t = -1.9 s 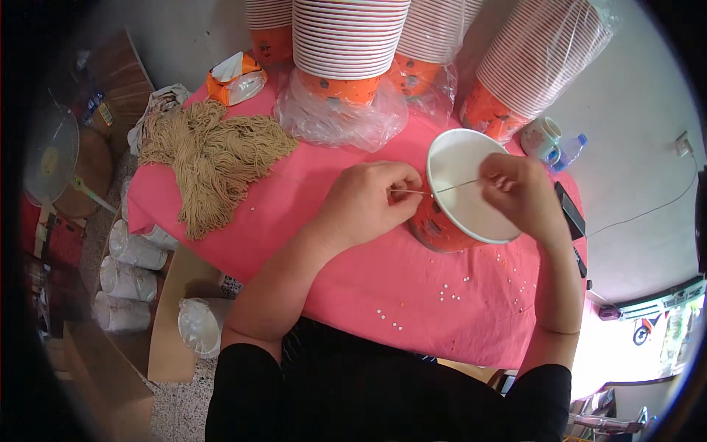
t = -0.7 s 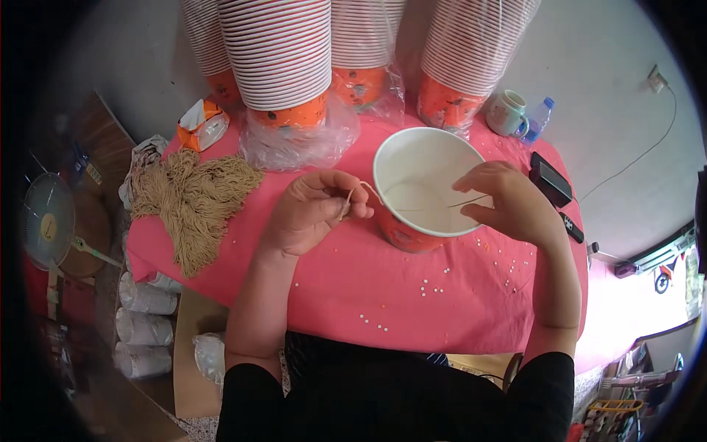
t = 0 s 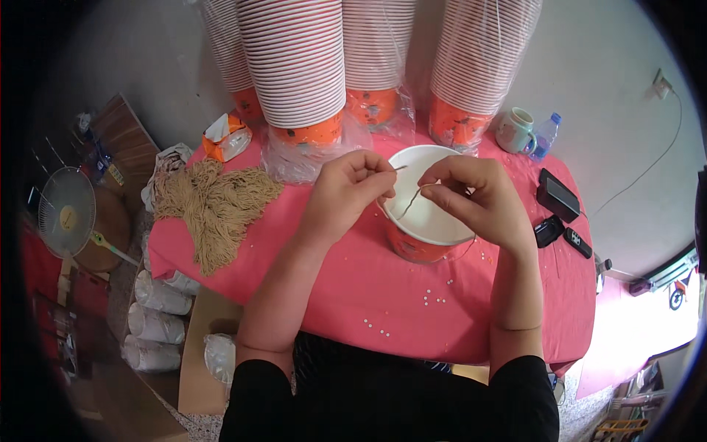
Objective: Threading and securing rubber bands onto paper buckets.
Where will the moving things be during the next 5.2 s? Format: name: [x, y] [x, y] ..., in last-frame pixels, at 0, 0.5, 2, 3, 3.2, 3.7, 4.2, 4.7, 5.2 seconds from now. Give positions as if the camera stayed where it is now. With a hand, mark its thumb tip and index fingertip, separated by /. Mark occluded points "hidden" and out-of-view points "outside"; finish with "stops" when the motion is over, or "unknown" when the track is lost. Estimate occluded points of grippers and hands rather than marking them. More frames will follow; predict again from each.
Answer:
tan elastic cord: [413, 201] [403, 201] [412, 202] [391, 222] [392, 221] [399, 220] [393, 222] [394, 218] [398, 218]
left hand: [389, 176]/[390, 172] [396, 211]/[400, 206] [381, 198]/[388, 199] [384, 209]/[387, 201] [386, 207]/[388, 199] [391, 205]/[393, 198] [372, 187]/[378, 187] [375, 188]/[381, 187] [386, 194]/[384, 190]
right hand: [429, 192]/[427, 188] [406, 192]/[405, 186] [416, 193]/[419, 187] [401, 198]/[402, 201] [399, 200]/[399, 207] [401, 201]/[412, 213] [390, 202]/[398, 193] [396, 195]/[396, 187] [404, 194]/[408, 189]

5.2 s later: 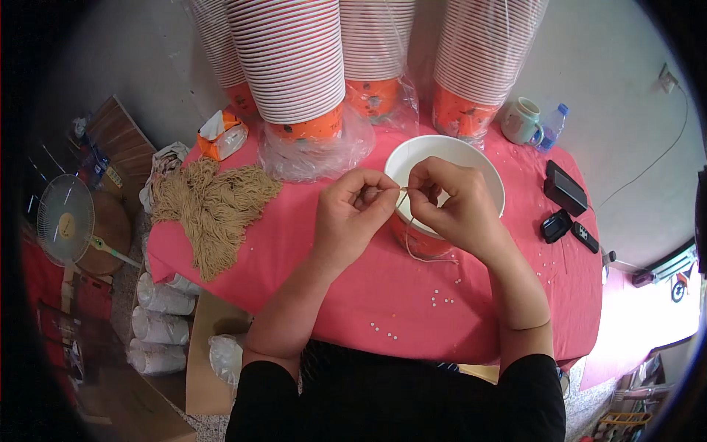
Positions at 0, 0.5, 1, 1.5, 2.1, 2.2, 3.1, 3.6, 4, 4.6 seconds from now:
orange paper bucket: [440, 199] [440, 199] [440, 199] [440, 199] [440, 199] [440, 199] [447, 193] [414, 192] stops
tan elastic cord: [408, 220] [421, 208] [410, 209] [402, 213] [418, 192] [444, 166] [462, 157] [437, 165] [426, 177] [439, 142]
left hand: [394, 193]/[392, 189] [395, 193]/[392, 192] [394, 192]/[391, 180] [387, 184]/[394, 174] [390, 195]/[388, 188] [387, 196]/[386, 191] [417, 241]/[417, 230] [355, 173]/[356, 152] [407, 225]/[423, 223] [356, 184]/[360, 197]
right hand: [414, 194]/[419, 189] [430, 182]/[435, 178] [427, 188]/[435, 180] [419, 183]/[424, 168] [433, 192]/[433, 176] [463, 172]/[464, 160] [500, 132]/[508, 136] [462, 179]/[451, 153] [458, 167]/[451, 145] [486, 116]/[485, 108]

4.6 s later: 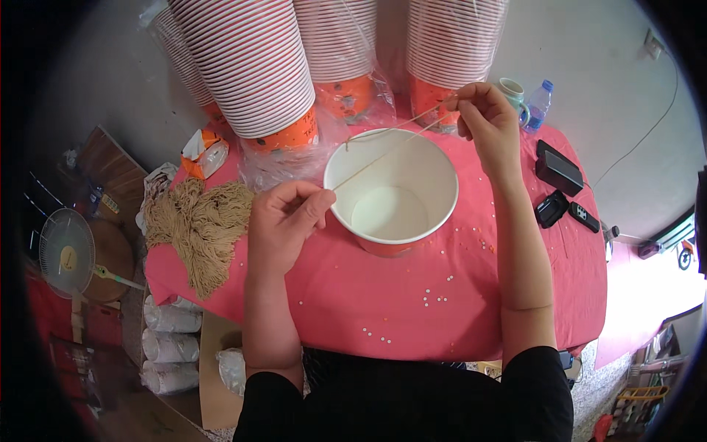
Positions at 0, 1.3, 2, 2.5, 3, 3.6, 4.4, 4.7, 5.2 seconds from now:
orange paper bucket: [390, 192] [388, 192] [399, 176] [416, 152] [435, 150] [432, 151] [412, 179] [414, 180] [406, 184]
tan elastic cord: [411, 137] [397, 181] [399, 208] [414, 203] [510, 111] [507, 110] [425, 131] [425, 131] [393, 209]
left hand: [326, 192]/[333, 204] [394, 233]/[382, 216] [386, 223]/[386, 208] [379, 216]/[387, 206] [379, 232]/[391, 218] [380, 231]/[391, 217] [390, 221]/[385, 213] [379, 214]/[376, 211] [289, 175]/[295, 179]
right hand: [462, 102]/[459, 94] [419, 182]/[418, 178] [418, 206]/[416, 202] [431, 199]/[429, 195] [425, 215]/[428, 207] [417, 219]/[421, 212] [411, 220]/[405, 208] [404, 212]/[401, 204] [441, 181]/[431, 169]

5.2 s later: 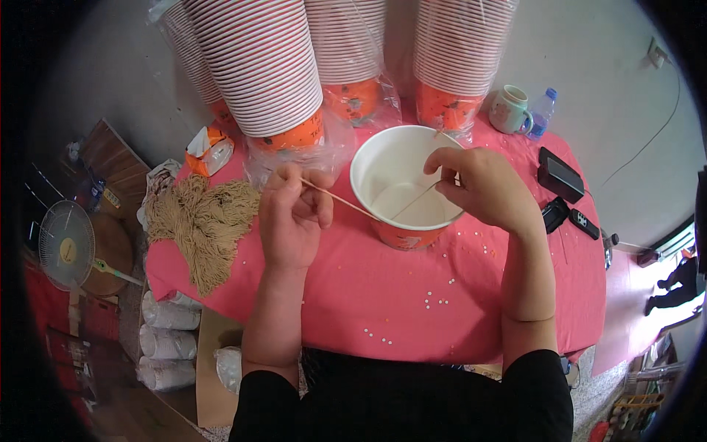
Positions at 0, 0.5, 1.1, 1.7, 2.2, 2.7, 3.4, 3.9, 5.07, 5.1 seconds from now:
tan elastic cord: [398, 212] [384, 203] [383, 200] [387, 203] [383, 203] [384, 201] [388, 208] [388, 218] [374, 210] [375, 210]
left hand: [296, 176]/[301, 180] [355, 191]/[351, 164] [366, 202]/[369, 197] [382, 224]/[387, 220] [366, 202]/[374, 206] [370, 206]/[380, 207] [375, 211]/[381, 209] [385, 220]/[384, 210] [366, 211]/[365, 207] [366, 213]/[365, 209]
right hand: [445, 185]/[436, 174] [403, 204]/[391, 183] [406, 196]/[406, 193] [396, 190]/[395, 184] [397, 210]/[393, 195] [404, 204]/[405, 197] [401, 210]/[403, 202] [393, 210]/[396, 205] [385, 219]/[388, 207] [387, 218]/[388, 207]

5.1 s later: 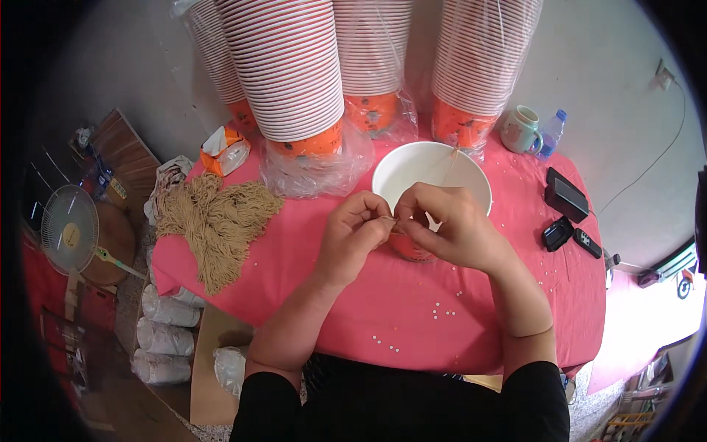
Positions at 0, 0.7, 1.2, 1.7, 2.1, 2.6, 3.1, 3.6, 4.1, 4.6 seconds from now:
orange paper bucket: [430, 201] [430, 201] [430, 201] [430, 201] [430, 201] [430, 201] [430, 201] [434, 201] [404, 196] [385, 178]
tan elastic cord: [394, 220] [396, 215] [401, 215] [411, 211] [417, 206] [407, 221] [425, 192] [459, 178] [450, 181] [389, 153]
left hand: [385, 222]/[385, 218] [380, 211]/[387, 212] [389, 218]/[394, 212] [397, 216]/[399, 208] [398, 221]/[396, 216] [396, 225]/[395, 217] [393, 224]/[393, 216] [396, 235]/[396, 221] [377, 216]/[369, 198] [333, 172]/[331, 158]
right hand: [406, 228]/[407, 217] [409, 219]/[408, 213] [415, 217]/[416, 213] [427, 211]/[425, 205] [434, 207]/[434, 200] [420, 228]/[422, 214] [450, 197]/[449, 180] [490, 159]/[497, 152] [489, 181]/[492, 167] [449, 218]/[450, 180]

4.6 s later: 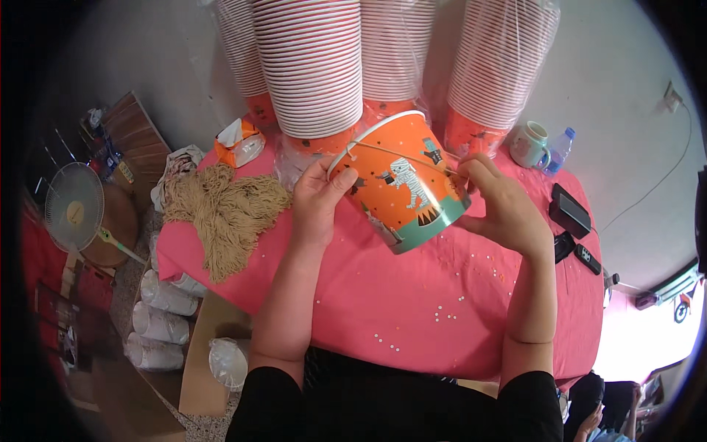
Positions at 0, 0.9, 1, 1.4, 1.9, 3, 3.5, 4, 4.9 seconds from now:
orange paper bucket: [400, 181] outside [453, 0] [455, 142] [435, 163] [424, 159] stops
tan elastic cord: [407, 157] hidden hidden hidden hidden [473, 210] stops
left hand: [350, 171]/[349, 157] [330, 161]/[329, 156] [326, 159]/[325, 152] [372, 179]/[373, 169] [371, 185]/[374, 178] [379, 188]/[382, 183] [386, 189]/[387, 186] [388, 189]/[391, 185] [279, 154]/[272, 141]
right hand: [458, 224]/[462, 187] outside outside [516, 113]/[505, 125] [468, 135]/[469, 160] [470, 78]/[486, 84] outside outside outside

